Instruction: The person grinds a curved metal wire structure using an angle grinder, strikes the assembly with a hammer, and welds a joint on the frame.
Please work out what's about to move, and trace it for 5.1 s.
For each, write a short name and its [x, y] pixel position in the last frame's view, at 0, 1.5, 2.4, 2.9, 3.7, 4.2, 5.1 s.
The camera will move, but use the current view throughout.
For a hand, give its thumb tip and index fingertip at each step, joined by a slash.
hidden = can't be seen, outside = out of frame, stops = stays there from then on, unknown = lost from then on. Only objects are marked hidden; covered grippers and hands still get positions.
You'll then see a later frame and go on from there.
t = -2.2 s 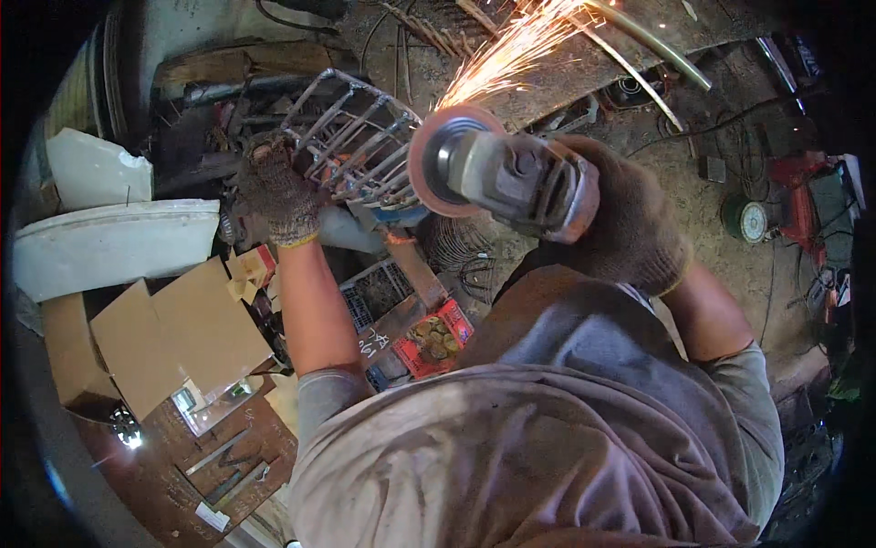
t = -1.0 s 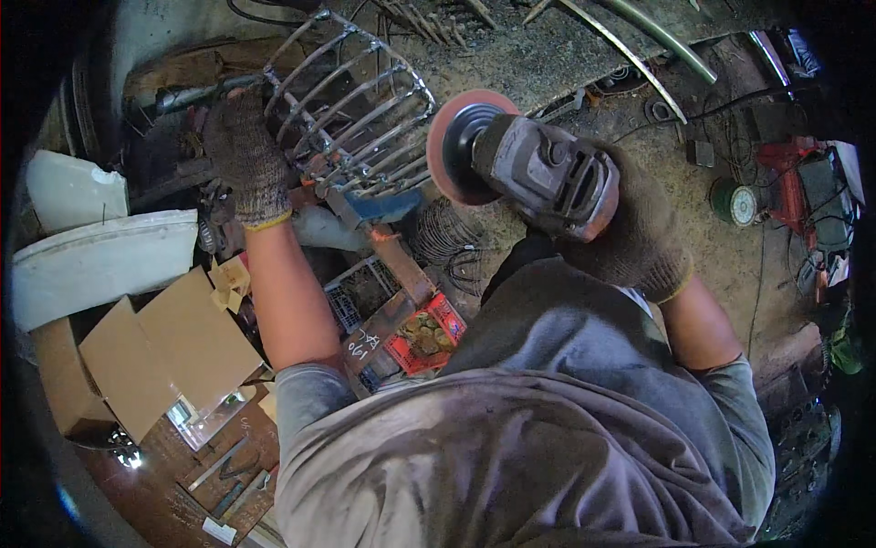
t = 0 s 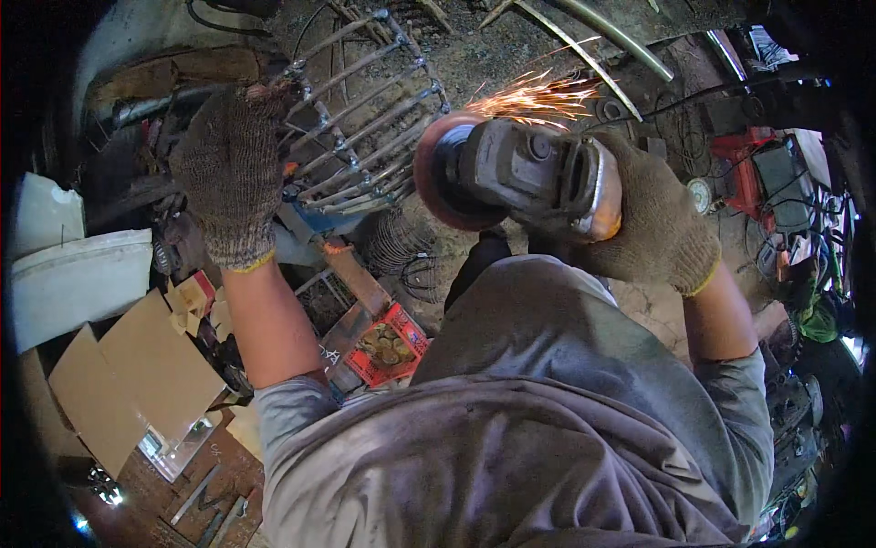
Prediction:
angle grinder with red disc: [517, 170] [484, 181] [518, 174] [514, 174] [498, 172] [474, 177] [454, 153]
curved welded metal wire cage: [359, 115] [336, 111] [383, 121] [375, 121] [339, 112] [321, 111] [292, 133]
left hand: [267, 99]/[249, 96] [245, 97]/[230, 95] [292, 99]/[281, 93] [291, 100]/[281, 84] [241, 95]/[238, 73] [230, 111]/[226, 83] [221, 116]/[214, 102]
right hand: [575, 243]/[574, 146] [546, 251]/[542, 149] [577, 251]/[563, 142] [570, 248]/[552, 147] [547, 235]/[547, 148] [521, 244]/[519, 146] [508, 232]/[493, 132]

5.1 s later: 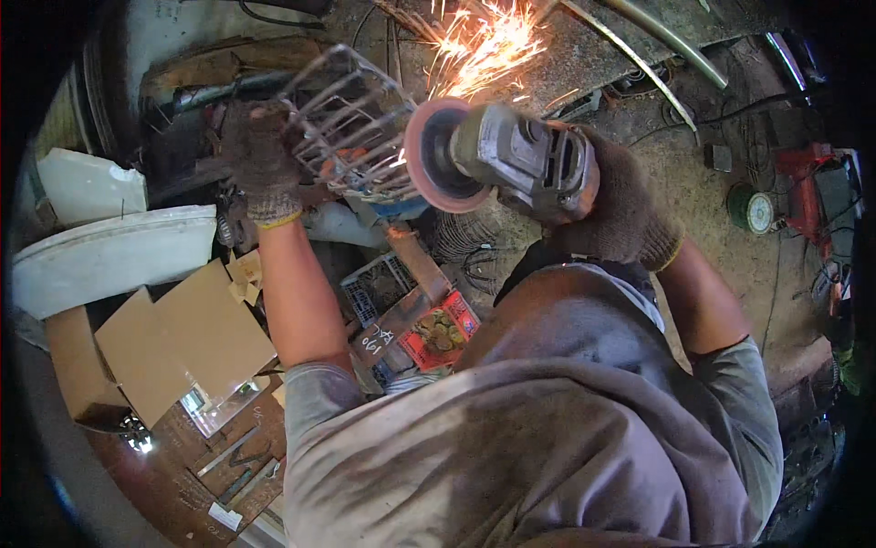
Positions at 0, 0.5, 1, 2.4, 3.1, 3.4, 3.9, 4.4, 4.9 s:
angle grinder with red disc: [504, 155] [557, 169] [572, 162] [515, 169] [525, 173] [527, 158] [504, 161] [508, 176] [507, 210]
curved welded metal wire cage: [350, 126] [323, 136] [372, 116] [341, 128] [366, 113] [360, 118] [338, 137] [340, 142] [350, 136]
left hand: [279, 110]/[272, 97] [226, 132]/[227, 129] [269, 95]/[275, 100] [264, 109]/[272, 111] [291, 103]/[278, 92] [276, 98]/[269, 92] [232, 139]/[247, 116] [230, 153]/[253, 134] [246, 126]/[271, 118]
right hand: [553, 237]/[543, 136] [588, 250]/[585, 162] [597, 252]/[596, 154] [564, 246]/[560, 146] [585, 245]/[590, 141] [579, 239]/[586, 133] [565, 250]/[534, 140] [570, 252]/[532, 152] [563, 273]/[556, 159]

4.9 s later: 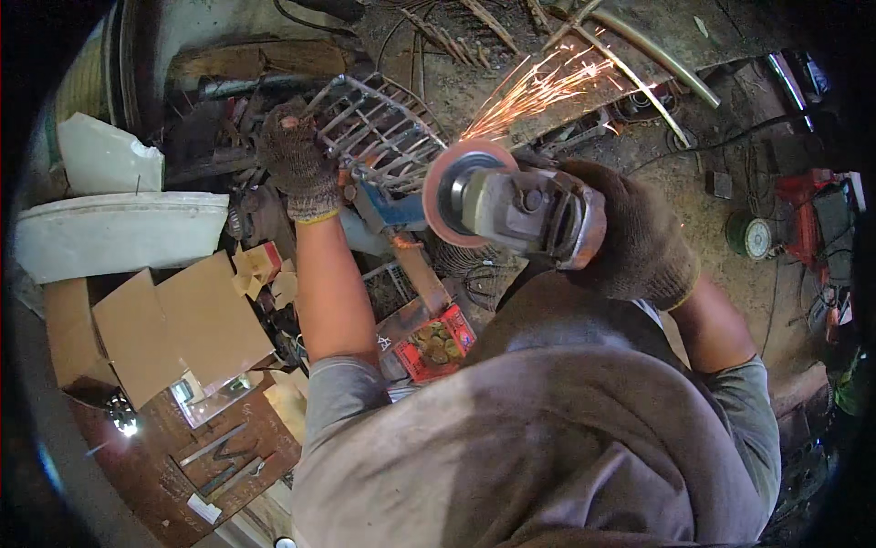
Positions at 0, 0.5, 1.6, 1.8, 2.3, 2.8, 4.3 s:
angle grinder with red disc: [515, 205] [522, 197] [523, 170] [520, 171] [519, 178] [509, 193] [492, 179]
curved welded metal wire cage: [376, 134] [394, 117] [405, 102] [397, 111] [386, 121] [385, 125] [347, 122]
left hand: [285, 111]/[305, 109] [322, 90]/[317, 93] [331, 80]/[322, 92] [324, 98]/[319, 103] [323, 127]/[312, 112] [316, 125]/[306, 122] [304, 130]/[287, 115]
right hand: [563, 266]/[560, 162] [580, 252]/[581, 160] [558, 244]/[574, 153] [555, 249]/[568, 158] [554, 249]/[564, 162] [549, 265]/[560, 168] [523, 247]/[542, 160]

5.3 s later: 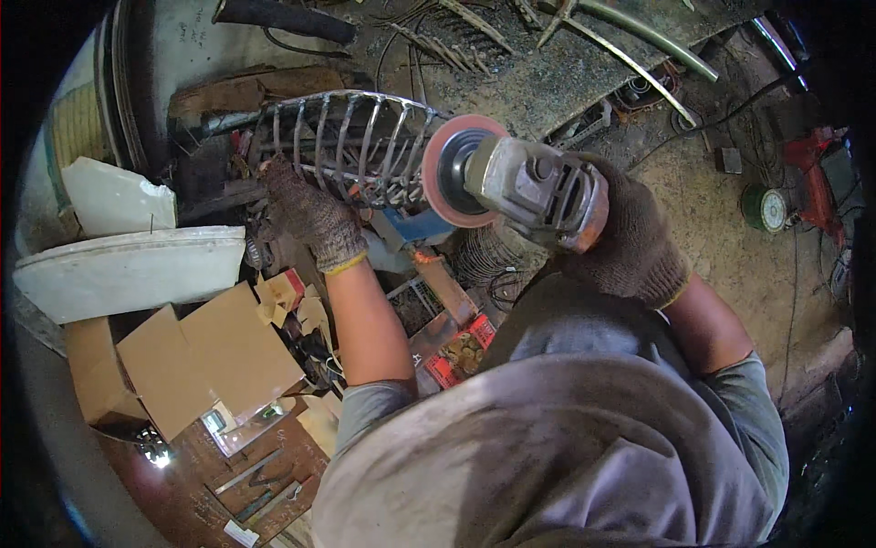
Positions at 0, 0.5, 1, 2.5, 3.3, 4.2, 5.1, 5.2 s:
angle grinder with red disc: [517, 181] [499, 189] [503, 176] [486, 175] [504, 179] [480, 158] [496, 183] [495, 188]
curved welded metal wire cage: [348, 147] [345, 150] [347, 150] [342, 154] [346, 154] [339, 166] [348, 156] [349, 156]
left hand: [299, 158]/[272, 148] [297, 160]/[283, 150] [306, 159]/[277, 148] [262, 173]/[271, 148] stops
right hand: [551, 250]/[562, 158] [542, 256]/[545, 157] [544, 252]/[544, 155] [532, 247]/[532, 156] [545, 245]/[554, 158] [543, 239]/[528, 140] [543, 250]/[544, 165] [545, 249]/[543, 162]

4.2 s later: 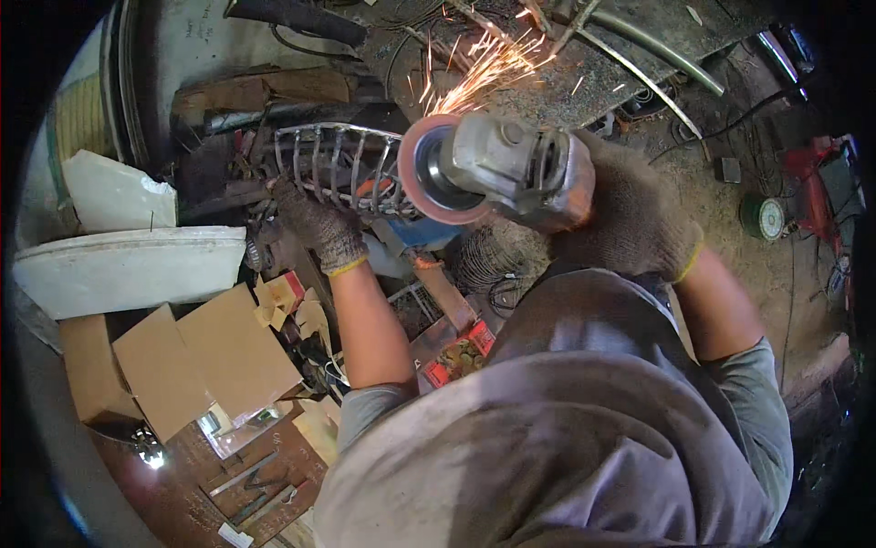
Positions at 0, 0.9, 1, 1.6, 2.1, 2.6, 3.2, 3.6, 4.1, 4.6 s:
angle grinder with red disc: [497, 164] [512, 190] [510, 195] [504, 202] [519, 201] [492, 187] [497, 176] [496, 178] [511, 158] [483, 177]
right hand: [557, 246]/[544, 148] [555, 257]/[559, 174] [557, 256]/[558, 171] [556, 260]/[554, 172] [558, 265]/[560, 179] [536, 245]/[537, 166] [537, 241]/[538, 165] [541, 243]/[537, 163] [549, 228]/[556, 150] [529, 240]/[530, 153]

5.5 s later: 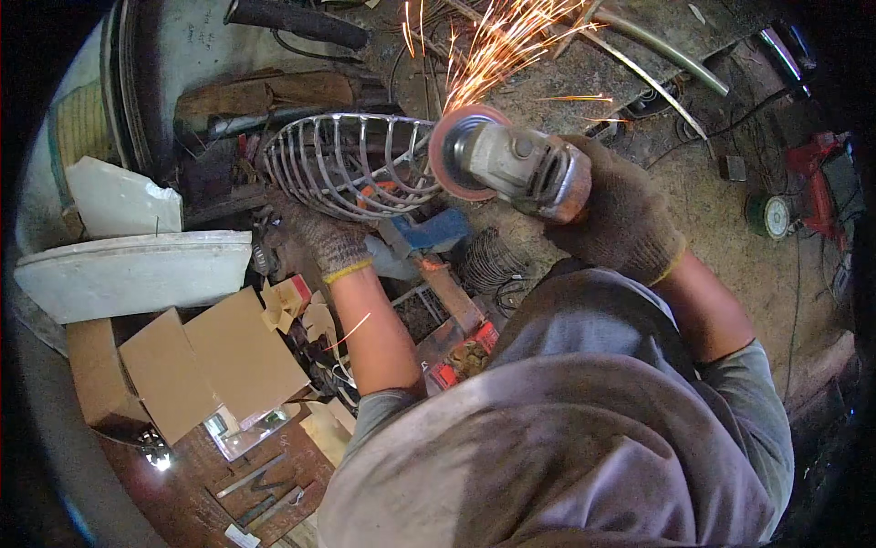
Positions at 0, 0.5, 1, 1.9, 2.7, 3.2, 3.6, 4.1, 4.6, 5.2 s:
angle grinder with red disc: [511, 163] [519, 160] [542, 166] [531, 177] [517, 173] [518, 184] stops
curved welded metal wire cage: [350, 164] [353, 172] [365, 163] [372, 144] [369, 145] [369, 147] [366, 150] stops
left hand: [269, 179]/[298, 142] [268, 186]/[297, 145] [268, 173]/[306, 136] [285, 134]/[311, 112] [283, 132]/[310, 116] [280, 139]/[311, 115] [282, 145]/[312, 123] [279, 147]/[301, 125] [285, 146]/[313, 122] [287, 146]/[312, 122]
right hand: [552, 225]/[554, 146] [568, 231]/[560, 152] [576, 240]/[580, 163] [555, 238]/[567, 166] [538, 238]/[551, 159] [544, 244]/[560, 163] [541, 244]/[559, 163] [544, 246]/[561, 161] [540, 242]/[549, 161] [545, 240]/[558, 162]

